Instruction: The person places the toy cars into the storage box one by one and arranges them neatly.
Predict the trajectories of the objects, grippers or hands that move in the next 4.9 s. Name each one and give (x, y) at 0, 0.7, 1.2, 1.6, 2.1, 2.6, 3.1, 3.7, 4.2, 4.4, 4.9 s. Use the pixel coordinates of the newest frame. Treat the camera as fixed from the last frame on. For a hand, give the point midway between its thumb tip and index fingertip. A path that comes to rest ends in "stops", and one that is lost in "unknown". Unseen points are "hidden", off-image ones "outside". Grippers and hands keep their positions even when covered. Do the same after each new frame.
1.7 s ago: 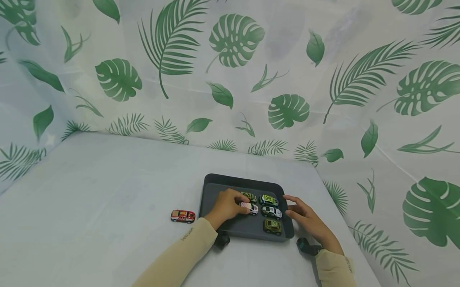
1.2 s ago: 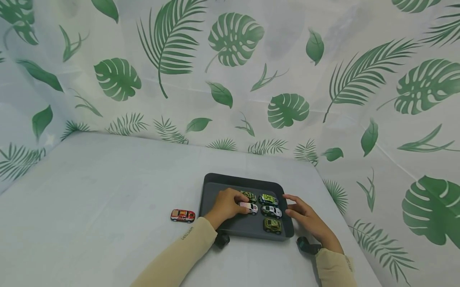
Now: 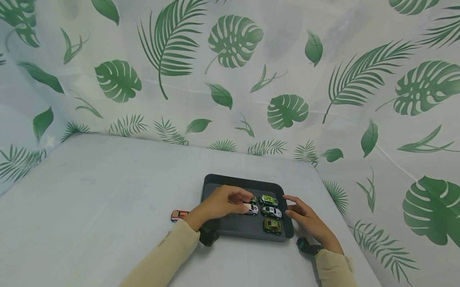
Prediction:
red and orange toy car: (181, 215) (181, 215) (181, 215) (181, 215) (181, 215) (181, 215) (182, 216) (182, 216) (182, 213) (181, 210) (178, 202)
left hand: (258, 203) (241, 199) (225, 197) (209, 196) (199, 197) (194, 209) (192, 218) (191, 218) (192, 215) (191, 212) (188, 203)

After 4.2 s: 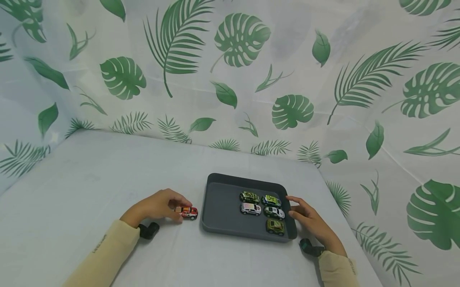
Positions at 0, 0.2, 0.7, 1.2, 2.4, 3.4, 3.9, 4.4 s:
red and orange toy car: (186, 212) (185, 209) (182, 201) (188, 199) (219, 203) (237, 210) (245, 213) (251, 215)
left hand: (195, 214) (194, 211) (192, 202) (197, 199) (228, 204) (246, 210) (254, 214) (259, 216)

